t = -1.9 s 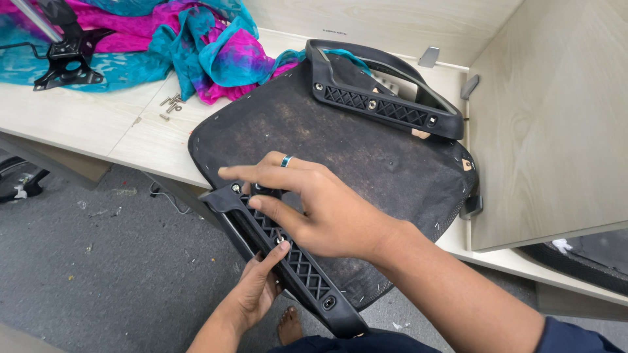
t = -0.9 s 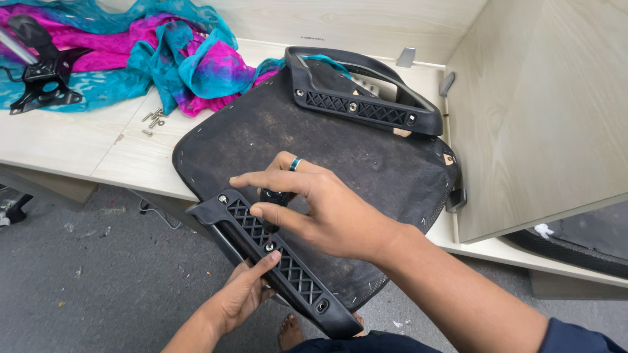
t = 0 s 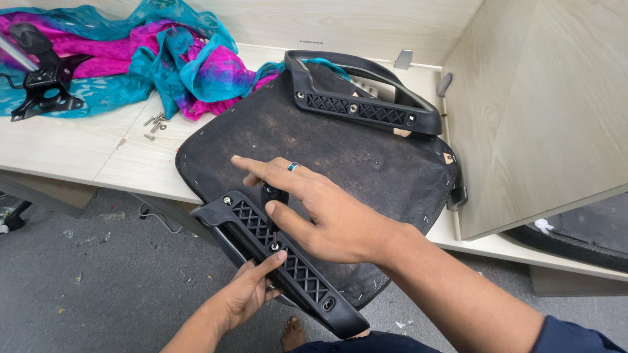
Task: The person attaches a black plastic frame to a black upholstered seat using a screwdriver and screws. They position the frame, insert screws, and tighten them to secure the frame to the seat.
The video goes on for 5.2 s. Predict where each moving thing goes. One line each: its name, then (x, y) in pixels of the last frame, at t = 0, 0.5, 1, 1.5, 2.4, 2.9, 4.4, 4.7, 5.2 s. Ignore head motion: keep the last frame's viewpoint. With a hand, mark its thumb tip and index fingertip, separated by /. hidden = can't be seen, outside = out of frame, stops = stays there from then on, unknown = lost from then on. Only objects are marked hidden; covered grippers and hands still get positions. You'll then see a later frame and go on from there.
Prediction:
black-handled screwdriver: (274, 203) (263, 208) (273, 204) (276, 195) (270, 199) (279, 200) (264, 210) stops
left hand: (282, 252)/(280, 259) (285, 254)/(293, 262) (285, 255)/(285, 260) (285, 252)/(282, 264) (291, 248)/(297, 260) (289, 251)/(296, 265) (287, 249)/(295, 257) (290, 249)/(298, 259) (288, 247)/(300, 248)
right hand: (264, 205)/(231, 157) (244, 211)/(203, 164) (265, 204)/(236, 172) (271, 189)/(243, 145) (256, 201)/(221, 171) (266, 208)/(245, 183) (262, 220)/(224, 188) (253, 213)/(218, 176) (252, 217)/(218, 188)

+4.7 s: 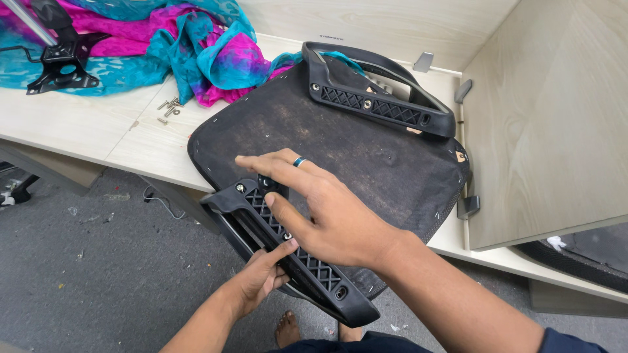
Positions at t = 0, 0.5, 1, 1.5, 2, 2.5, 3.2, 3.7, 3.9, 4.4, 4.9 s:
left hand: (294, 241)/(300, 252) (292, 238)/(303, 241) (289, 240)/(303, 243) (291, 238)/(299, 241) (278, 229)/(290, 233) (282, 235)/(281, 234) stops
right hand: (265, 200)/(235, 159) (265, 204)/(234, 171) (266, 204)/(247, 186) (262, 208)/(245, 186) (269, 199)/(253, 169) (268, 202)/(245, 162) (270, 194)/(242, 163) (266, 191)/(246, 161) (267, 190)/(245, 159) (262, 200)/(246, 173) (270, 196)/(250, 162)

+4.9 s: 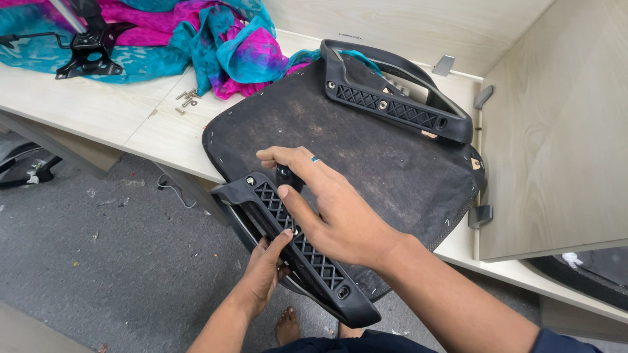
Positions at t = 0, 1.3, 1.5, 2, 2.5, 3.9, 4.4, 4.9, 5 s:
black-handled screwdriver: (289, 186) (298, 184) (300, 187) (299, 189) (293, 188) (304, 194) (309, 194) stops
left hand: (289, 231)/(290, 232) (290, 232)/(290, 233) (289, 232)/(289, 230) (288, 232)/(287, 231) (290, 231)/(291, 231) (304, 232)/(290, 225) (303, 235)/(291, 226) (270, 211)/(279, 219) (276, 205)/(283, 215)
right hand: (281, 192)/(263, 156) (289, 187)/(262, 150) (282, 190)/(267, 161) (295, 183)/(271, 144) (281, 194)/(259, 150) (284, 193)/(294, 177) (291, 197)/(305, 175) (301, 192)/(301, 174) (300, 194)/(298, 181)

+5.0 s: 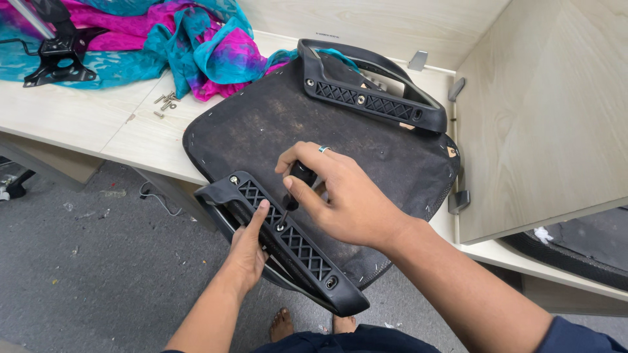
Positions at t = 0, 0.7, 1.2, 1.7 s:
black-handled screwdriver: (297, 184) (290, 176) (285, 180) (289, 185)
right hand: (286, 184)/(283, 173) (282, 182)/(289, 169) (285, 193)/(289, 176) (282, 193)/(298, 181)

